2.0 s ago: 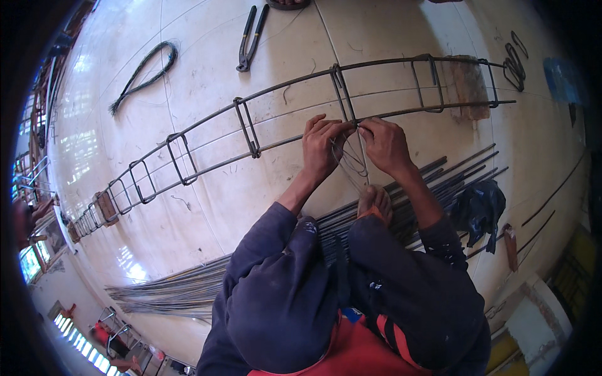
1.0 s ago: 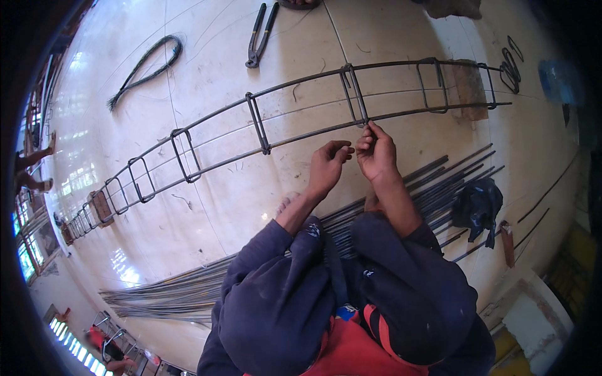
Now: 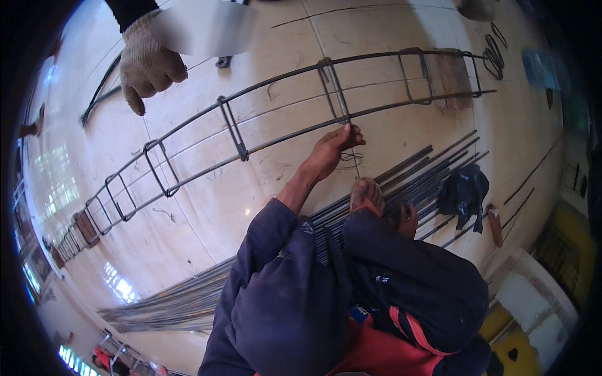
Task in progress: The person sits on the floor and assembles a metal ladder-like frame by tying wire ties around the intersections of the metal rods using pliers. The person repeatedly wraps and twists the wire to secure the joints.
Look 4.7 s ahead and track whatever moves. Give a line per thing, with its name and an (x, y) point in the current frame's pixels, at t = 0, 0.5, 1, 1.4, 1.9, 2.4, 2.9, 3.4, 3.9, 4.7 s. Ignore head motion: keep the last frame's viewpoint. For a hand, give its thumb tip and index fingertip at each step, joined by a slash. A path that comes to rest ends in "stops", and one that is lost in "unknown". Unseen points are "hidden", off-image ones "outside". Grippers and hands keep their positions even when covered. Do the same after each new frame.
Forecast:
thin tie wire: (352, 156) (329, 156) (335, 154) hidden hidden hidden hidden (341, 169) (342, 159) (349, 142)
dark steel pincer pliers: hidden hidden (400, 191) (394, 192) (372, 152) (373, 152) (375, 153) (366, 154) (370, 155) (364, 157)
left hand: (344, 125)/(360, 130) (339, 125)/(345, 136) (347, 125)/(345, 143) (352, 128)/(347, 140) (346, 134)/(348, 127) (344, 137)/(344, 132) (349, 140)/(346, 134) (341, 134)/(346, 137) (338, 125)/(349, 125) (331, 121)/(366, 127)
right hand: (389, 219)/(402, 203) (363, 185)/(367, 181) (404, 178)/(395, 176) (394, 209)/(388, 200) (379, 180)/(376, 168) (384, 178)/(377, 164) (391, 165)/(381, 153) (370, 178)/(366, 174) (375, 181)/(366, 181) (372, 176)/(363, 179)

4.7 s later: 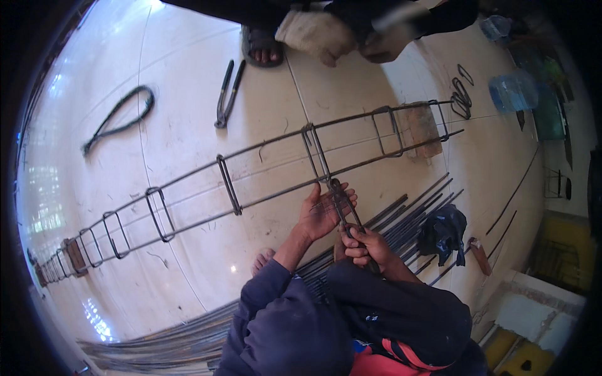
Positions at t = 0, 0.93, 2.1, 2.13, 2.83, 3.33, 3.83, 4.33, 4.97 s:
thin tie wire: (333, 199) (375, 193) (375, 195) (377, 196) (382, 196) (382, 198) (367, 204) (372, 202) (379, 199)
dark steel pincer pliers: (346, 211) (367, 204) (359, 211) (360, 212) (369, 213) (373, 208) (371, 207) (376, 204) (377, 214)
left hand: (317, 181)/(348, 185) (353, 171)/(358, 183) (358, 181)/(357, 193) (360, 182)/(358, 193) (367, 175)/(365, 182) (366, 174)/(365, 181) (359, 173)/(366, 184) (364, 171)/(366, 177) (353, 170)/(366, 180)
right hand: (354, 228)/(346, 231) (368, 228)/(377, 211) (367, 226)/(358, 238) (366, 226)/(357, 237) (381, 217)/(370, 234) (380, 229)/(386, 215) (396, 214)/(377, 232) (392, 230)/(397, 209) (397, 225)/(390, 228)

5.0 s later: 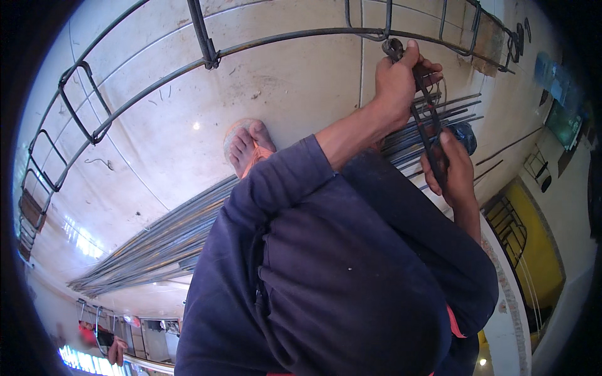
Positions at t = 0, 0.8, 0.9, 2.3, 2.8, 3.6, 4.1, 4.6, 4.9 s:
thin tie wire: (434, 92) (404, 103) hidden hidden hidden (433, 77) (394, 80) (353, 87) (337, 67)
dark steel pincer pliers: (422, 108) (416, 104) (414, 108) (407, 112) (419, 104) (403, 117) (409, 116) (393, 123) (378, 124)
left hand: (410, 39)/(423, 60) (423, 53)/(417, 71) (414, 48)/(416, 63) (404, 63)/(396, 66) (410, 72)/(392, 72) (419, 54)/(419, 63) (425, 79)/(397, 66) (358, 74)/(345, 86) (327, 66)/(319, 77)
right hand: (445, 136)/(426, 130) (440, 131)/(411, 135) (437, 134)/(410, 139) (427, 133)/(404, 133) (427, 131)/(442, 110) (419, 131)/(398, 141) (425, 129)/(408, 147) (411, 141)/(404, 126) (404, 145)/(393, 124)

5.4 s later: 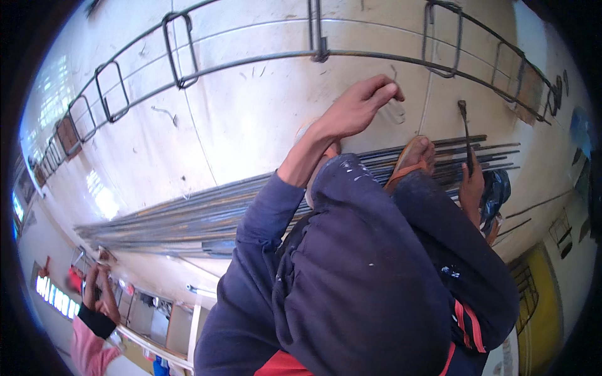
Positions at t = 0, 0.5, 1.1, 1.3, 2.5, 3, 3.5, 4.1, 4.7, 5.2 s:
thin tie wire: (395, 105) (437, 121) (459, 135) (458, 127) (426, 74) (395, 61) (389, 70) (398, 81) (406, 89) (430, 88)
left hand: (395, 85)/(397, 98) (425, 96)/(433, 116) (452, 123)/(453, 138) (455, 102)/(461, 118) (419, 45)/(411, 41) (360, 16)/(365, 12) (347, 13)/(352, 8) (366, 19)/(373, 15) (383, 35)/(374, 29) (426, 41)/(416, 32)
right hand: (463, 163)/(469, 150) (448, 143)/(450, 114) (447, 163)/(452, 152) (460, 145)/(446, 152) (441, 77)/(431, 77) (440, 74)/(427, 81) (438, 86)/(421, 98) (437, 97)/(426, 108) (437, 116)/(421, 116) (453, 123)/(435, 115)

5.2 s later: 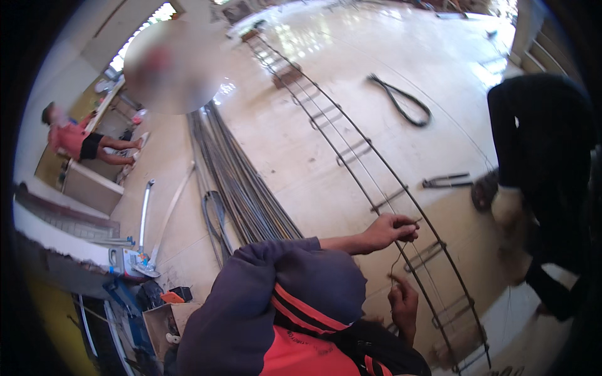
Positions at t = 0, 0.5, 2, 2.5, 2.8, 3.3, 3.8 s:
thin tie wire: (399, 257) (406, 311) (438, 330) (455, 335) (453, 334) (452, 333) (433, 342)
left hand: (413, 228)/(416, 230) (414, 301)/(412, 301) (437, 324)/(437, 318) stops
right hand: (394, 289)/(389, 279) (384, 336)/(388, 329) (435, 336)/(440, 334) (440, 328)/(435, 317) (440, 326)/(435, 316) (436, 326)/(433, 322) (425, 350)/(428, 343)

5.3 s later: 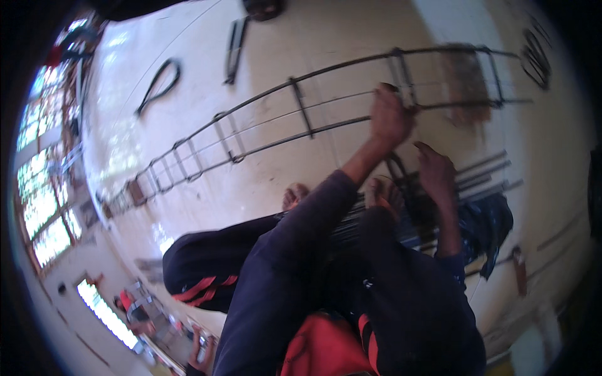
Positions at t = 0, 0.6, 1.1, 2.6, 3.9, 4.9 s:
thin tie wire: hidden hidden (418, 131) (420, 108) (422, 109) (423, 124)
left hand: (418, 109)/(392, 91) (432, 113)/(415, 111) (424, 110)/(410, 117) (419, 114)/(412, 113) (420, 114)/(414, 111) (419, 127)/(419, 112)
right hand: (423, 157)/(420, 148) (431, 150)/(426, 137) (418, 147)/(417, 136) (426, 101)/(427, 100) (419, 138)/(418, 123) (426, 140)/(420, 139)

